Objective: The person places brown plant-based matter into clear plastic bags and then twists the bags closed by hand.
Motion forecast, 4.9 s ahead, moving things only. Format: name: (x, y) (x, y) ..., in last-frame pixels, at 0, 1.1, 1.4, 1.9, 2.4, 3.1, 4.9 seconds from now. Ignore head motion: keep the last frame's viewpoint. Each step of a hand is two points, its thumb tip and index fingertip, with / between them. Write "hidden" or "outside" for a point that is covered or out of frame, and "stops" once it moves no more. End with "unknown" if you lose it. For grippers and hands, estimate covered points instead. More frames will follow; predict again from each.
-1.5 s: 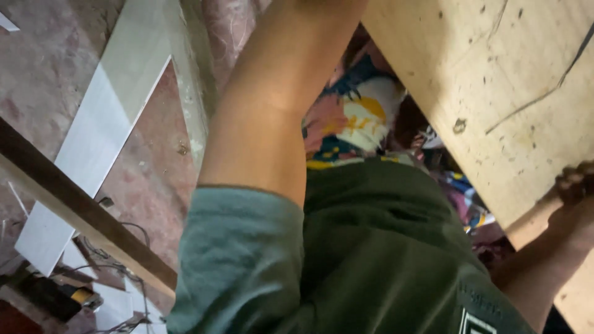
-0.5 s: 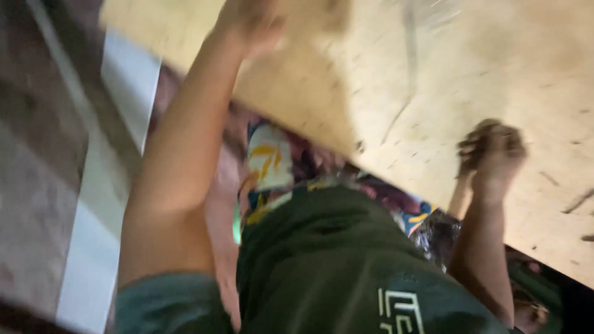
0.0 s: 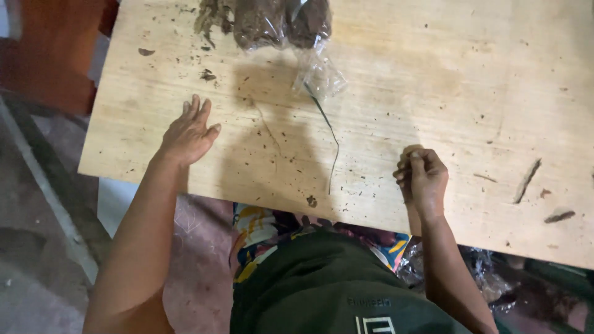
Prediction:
left hand: (222, 128)/(209, 103) (242, 130)/(222, 108) (249, 133)/(229, 106) (236, 129)/(217, 104) (233, 129)/(215, 104) (230, 128)/(215, 105) unknown
right hand: (414, 154)/(409, 155) (516, 307)/(530, 310) (409, 299)/(407, 296) (447, 268)/(450, 263) (462, 267)/(460, 265) (542, 275)/(543, 267) outside

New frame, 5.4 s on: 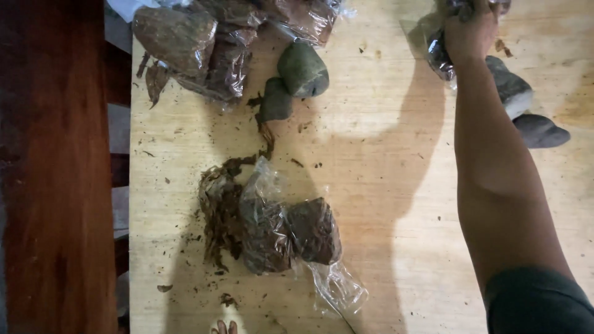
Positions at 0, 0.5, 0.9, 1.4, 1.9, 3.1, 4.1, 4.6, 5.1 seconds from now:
clear plastic bag of compact dark brown leaves: (314, 232) (314, 232) (314, 232) (314, 232) (314, 232) (325, 257) outside outside outside
small clear plastic packet of brown leaves: (445, 45) (340, 46) (340, 46) hidden hidden hidden hidden hidden hidden
right hand: (461, 19)/outside (400, 95)/(401, 68) (383, 244)/(391, 219) (381, 249)/(389, 224) (345, 299)/(348, 285) outside outside outside outside

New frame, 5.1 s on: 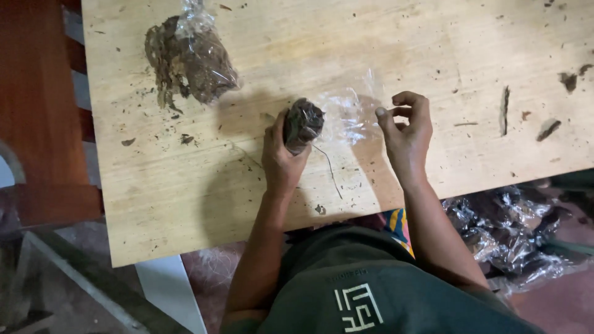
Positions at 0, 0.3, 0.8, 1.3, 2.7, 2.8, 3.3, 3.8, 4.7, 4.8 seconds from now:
clear plastic bag of compact dark brown leaves: (304, 124) (313, 125) (315, 141) (314, 142) (304, 138) (303, 138) (304, 140) (308, 140) (318, 153) (319, 153)
left hand: (305, 141)/(284, 111) (312, 139)/(291, 111) (381, 168)/(372, 161) (374, 166)/(377, 157) (297, 146)/(285, 118) (299, 148)/(287, 122) (301, 143)/(289, 125) (302, 137)/(297, 121) (295, 139)/(301, 117) (302, 148)/(307, 118)
right hand: (381, 109)/(396, 98) (383, 104)/(383, 101) (356, 177)/(354, 171) (366, 166)/(358, 168) (318, 175)/(328, 149) (321, 174)/(329, 150) (322, 172)/(330, 150) (318, 166)/(327, 133) (319, 164)/(319, 150) (324, 166)/(321, 149)

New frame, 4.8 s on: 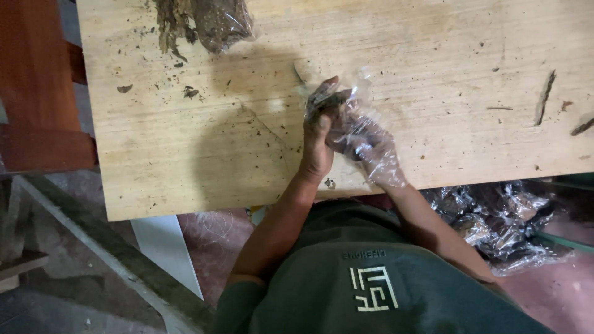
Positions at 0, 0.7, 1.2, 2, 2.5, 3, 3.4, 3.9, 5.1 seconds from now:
clear plastic bag of compact dark brown leaves: (343, 122) (353, 103) (369, 97) (372, 107) (365, 144) (361, 148) (360, 120) (379, 118) (376, 79)
left hand: (329, 115)/(335, 80) (369, 112)/(355, 96) (359, 126)/(343, 101) (352, 144)/(345, 140) (373, 162)/(362, 126) (375, 144)/(363, 141) (345, 110)/(335, 117) (365, 112)/(354, 116) (384, 75)/(373, 44)
right hand: (344, 138)/(343, 119) (354, 121)/(348, 105) (369, 112)/(376, 112) (395, 117)/(372, 116) (379, 145)/(369, 124) (369, 127)/(364, 129) (423, 121)/(403, 91) (395, 128)/(400, 122) (408, 74)/(402, 77)

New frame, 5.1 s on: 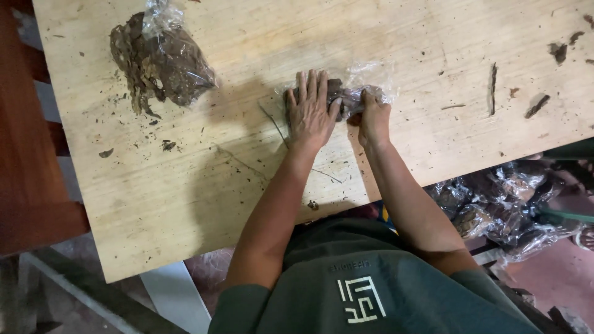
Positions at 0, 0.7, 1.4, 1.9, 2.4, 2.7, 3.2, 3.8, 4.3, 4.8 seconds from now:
clear plastic bag of compact dark brown leaves: (336, 100) (333, 103) (324, 106) (308, 103) (310, 105) (309, 103) (312, 103) (314, 104) (311, 105) (317, 125)
left hand: (340, 97)/(324, 71) (318, 81)/(289, 51) (304, 76)/(307, 75) (302, 80)/(298, 85) (314, 80)/(309, 77) (304, 84)/(301, 92) (303, 84)/(305, 99) (308, 88)/(311, 101) (304, 88)/(303, 91) (325, 71)/(325, 81)
right hand: (365, 90)/(361, 93) (366, 52)/(359, 75) (350, 80)/(351, 59) (309, 119)/(316, 89) (308, 121)/(317, 92) (309, 121)/(316, 90) (310, 119)/(315, 91) (313, 118)/(316, 90) (313, 122)/(315, 95) (312, 98)/(326, 59)

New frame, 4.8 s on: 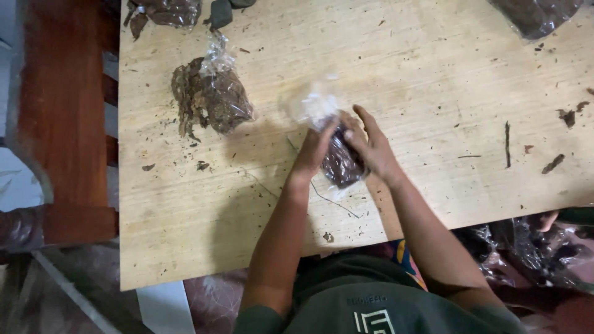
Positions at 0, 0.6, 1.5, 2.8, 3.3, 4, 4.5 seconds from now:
clear plastic bag of compact dark brown leaves: (341, 158) (344, 211) (345, 244) (329, 221) (313, 257) (416, 227) (404, 251)
left hand: (354, 111)/(351, 121) (361, 182)/(356, 201) (377, 205)/(379, 227) (322, 163)/(323, 195) (349, 239)/(336, 259) (347, 197)/(341, 201) (384, 225)/(391, 223)
right hand: (339, 133)/(353, 103) (342, 121)/(333, 121) (402, 150)/(402, 163) (330, 214)/(336, 198) (335, 259)/(324, 220) (404, 210)/(395, 222) (356, 232)/(348, 238)

